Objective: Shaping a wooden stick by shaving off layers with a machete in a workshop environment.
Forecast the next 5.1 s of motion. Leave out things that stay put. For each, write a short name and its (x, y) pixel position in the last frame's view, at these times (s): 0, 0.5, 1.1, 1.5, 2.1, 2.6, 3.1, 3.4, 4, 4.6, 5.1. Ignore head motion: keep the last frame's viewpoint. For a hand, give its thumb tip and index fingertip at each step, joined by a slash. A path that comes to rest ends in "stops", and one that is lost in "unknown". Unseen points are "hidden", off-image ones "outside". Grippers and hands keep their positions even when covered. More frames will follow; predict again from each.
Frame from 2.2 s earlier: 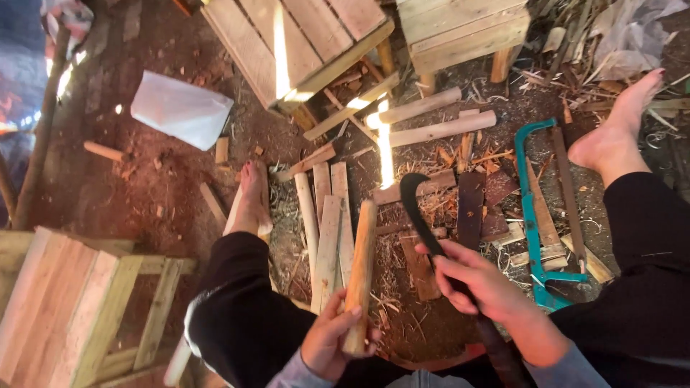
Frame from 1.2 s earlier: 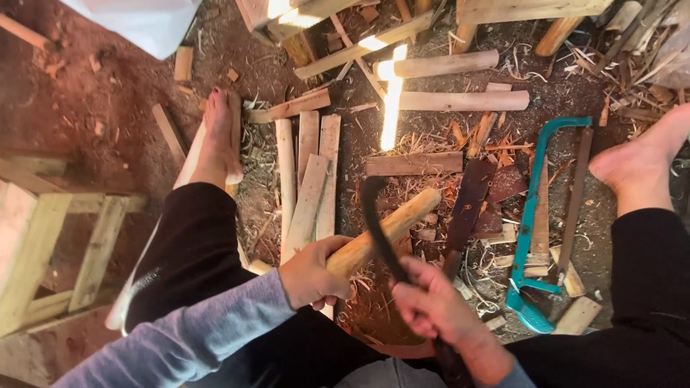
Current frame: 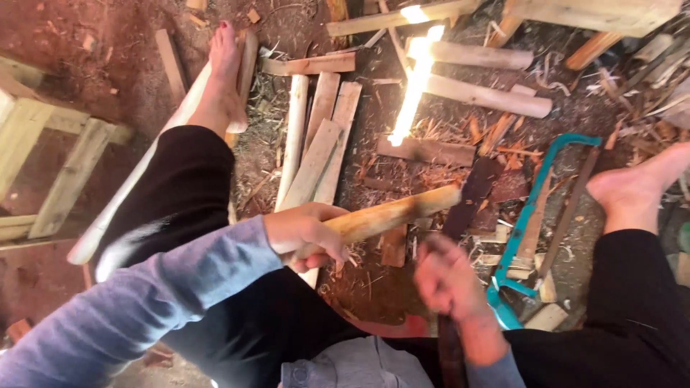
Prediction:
round pale wooden stick: (379, 219) (380, 222) (366, 227) (369, 224) (378, 226) (387, 220) (370, 225) (384, 218) (382, 216) (376, 222) (389, 211)
dark hooked machete with long handle: (438, 289) (416, 302) (442, 276) (423, 289) (431, 292) (435, 294) (459, 278) (391, 297) (419, 295) (462, 269) (393, 302)
left hand: (339, 257)/(354, 245) (344, 256)/(356, 249) (322, 262)/(342, 246) (324, 262)/(344, 248) (336, 263)/(358, 247) (347, 265)/(363, 229) (327, 267)/(348, 232) (340, 258)/(342, 245) (333, 256)/(360, 214) (327, 266)/(358, 221) (354, 263)/(361, 230)
right hand: (431, 258)/(422, 254) (401, 276)/(402, 261) (438, 251)/(432, 252) (415, 275)/(407, 268) (415, 259)/(417, 245) (416, 274)/(412, 255) (451, 234)/(448, 244) (379, 297)/(376, 287) (405, 287)/(408, 254) (461, 227)/(452, 230) (385, 297)/(382, 302)

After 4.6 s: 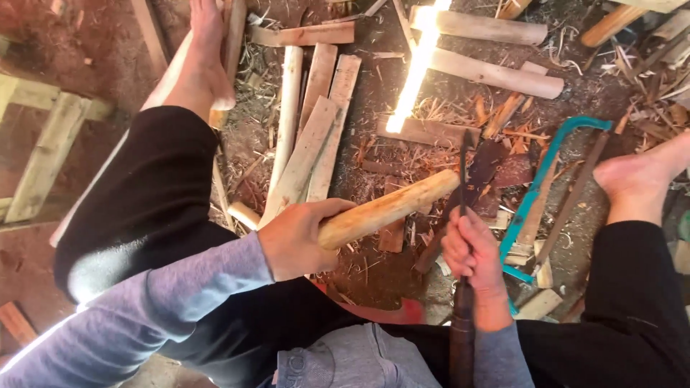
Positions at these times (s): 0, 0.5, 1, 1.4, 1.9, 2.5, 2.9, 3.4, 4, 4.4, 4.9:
round pale wooden stick: (379, 212) (394, 201) (401, 212) (395, 217) (389, 200) (400, 217) (393, 214) (394, 207) (378, 208) (381, 219) (380, 213)
dark hooked machete with long handle: (464, 261) (393, 296) (407, 290) (399, 294) (480, 264) (461, 275) (425, 283) (411, 283) (459, 284) (450, 273) (437, 277)
left hand: (326, 260)/(359, 210) (354, 256)/(362, 220) (339, 269)/(376, 219) (328, 261)/(367, 223) (357, 241)/(365, 202) (352, 266)/(375, 231) (344, 256)/(367, 226) (349, 256)/(368, 211) (329, 255)/(348, 211) (327, 259)/(357, 222) (324, 257)/(355, 212)
right hand: (465, 217)/(456, 220) (384, 290)/(381, 295) (406, 293)/(401, 297) (389, 290)/(385, 290) (483, 254)/(463, 227) (451, 234)/(449, 236) (419, 255)/(417, 236) (396, 262)/(397, 274) (459, 236)/(446, 233) (446, 225)/(439, 233) (432, 232)/(423, 233)

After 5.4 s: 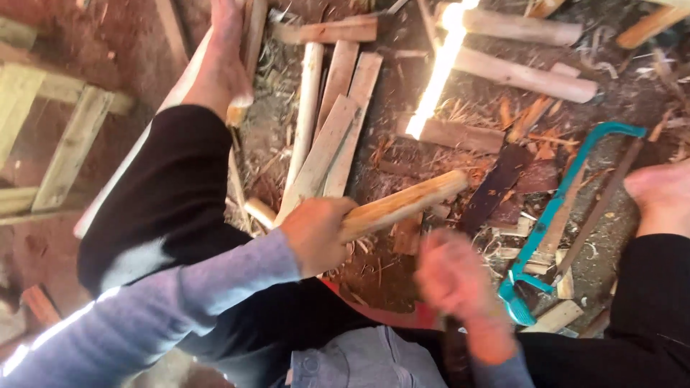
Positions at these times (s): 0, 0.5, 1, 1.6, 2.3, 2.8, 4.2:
round pale wooden stick: (392, 209) (401, 209) (392, 207) (395, 209) (407, 210) (402, 224) (379, 137)
dark hooked machete with long handle: (447, 289) (447, 291) (425, 289) (483, 268) (439, 290) (477, 278) (464, 269)
left hand: (344, 250)/(353, 217) (344, 245)/(362, 215) (339, 239)/(355, 212) (338, 247)/(357, 209) (358, 255)/(373, 219) (351, 263)/(370, 223) (356, 226)/(347, 179)
right hand: (435, 244)/(436, 251) (441, 258)/(435, 234) (423, 247)/(420, 237) (485, 206)/(485, 225) (434, 261)/(425, 237) (495, 227)/(480, 239) (456, 208)/(450, 222)

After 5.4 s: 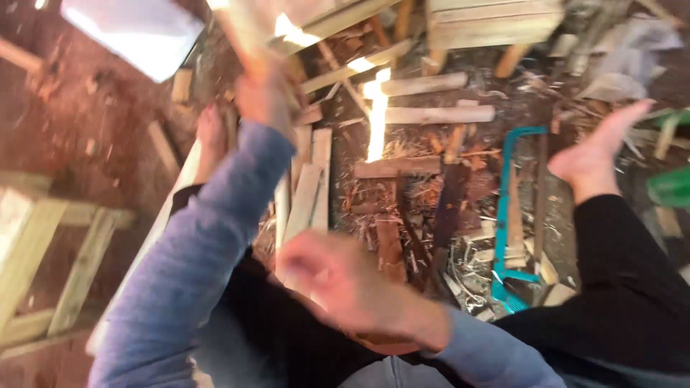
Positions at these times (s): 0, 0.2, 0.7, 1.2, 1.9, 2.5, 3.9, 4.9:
round pale wooden stick: (246, 43) outside (133, 46) outside (306, 137) (369, 196) (354, 214) (348, 226)
dark hooked machete with long handle: (420, 253) (420, 253) (420, 253) (420, 253) (410, 245) (393, 242) (436, 225) (436, 231)
left hand: (256, 48)/(287, 76) outside (164, 22)/(167, 22) (145, 3)/(170, 5) (311, 193)/(308, 169) (341, 250)/(351, 221) (313, 263)/(326, 242) (325, 263)/(329, 247)
right hand: (287, 271)/(283, 265) (168, 333)/(183, 289) (207, 291)/(234, 282) outside/(616, 109) (394, 221)/(389, 203) (390, 241)/(385, 251) (431, 197)/(427, 203) (421, 213)/(420, 183)

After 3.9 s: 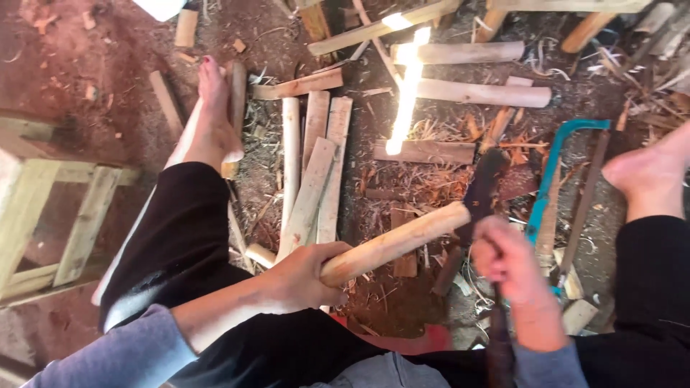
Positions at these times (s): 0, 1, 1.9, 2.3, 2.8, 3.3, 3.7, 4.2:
round pale wooden stick: (392, 246) (384, 261) (354, 276) (361, 262) (360, 264) (370, 269) (370, 257) (352, 212)
dark hooked machete with long handle: (495, 278) (499, 300) (510, 302) (441, 308) (451, 310) (511, 311) (496, 307) (488, 307)
left hand: (338, 301)/(355, 274) (352, 309)/(359, 282) (342, 314)/(346, 295) (347, 306)/(366, 265) (344, 304)/(366, 262) (341, 318)/(372, 267) (329, 294)/(355, 242) (392, 251)/(384, 233)
right hand: (489, 229)/(483, 236) (476, 257)/(480, 215) (492, 249)/(521, 196) (409, 285)/(444, 208) (416, 288)/(448, 210) (491, 253)/(470, 210) (462, 254)/(460, 218) (470, 240)/(450, 220)

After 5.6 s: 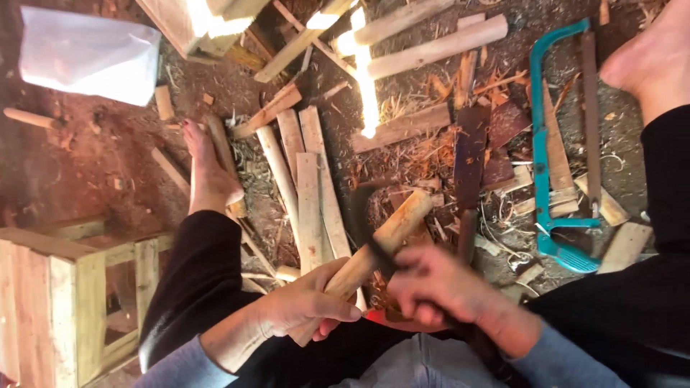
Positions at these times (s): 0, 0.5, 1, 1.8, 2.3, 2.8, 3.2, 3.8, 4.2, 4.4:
round pale wooden stick: (362, 265) (358, 266) (353, 271) (351, 263) (350, 263) (344, 270) (346, 265) (339, 269) stops
dark hooked machete with long handle: (428, 302) (437, 291) (435, 295) (410, 304) (406, 309) (448, 278) (421, 294) (436, 287) (443, 282) (449, 275)
left hand: (353, 315)/(368, 283) (346, 316)/(358, 285) (343, 319)/(356, 292) (345, 309)/(358, 266) (343, 303)/(351, 279) (338, 305)/(346, 269) (340, 304)/(340, 277) (333, 310)/(350, 272) (334, 309)/(341, 286) (335, 307)/(345, 285)
right hand: (396, 288)/(387, 281) (403, 273)/(400, 269) (399, 280)/(386, 272) (398, 288)/(401, 312) (383, 293)/(387, 310) (431, 237)/(429, 262) (402, 272)/(402, 287) (424, 259)/(410, 242) (423, 244)/(421, 247) (429, 235)/(427, 252)

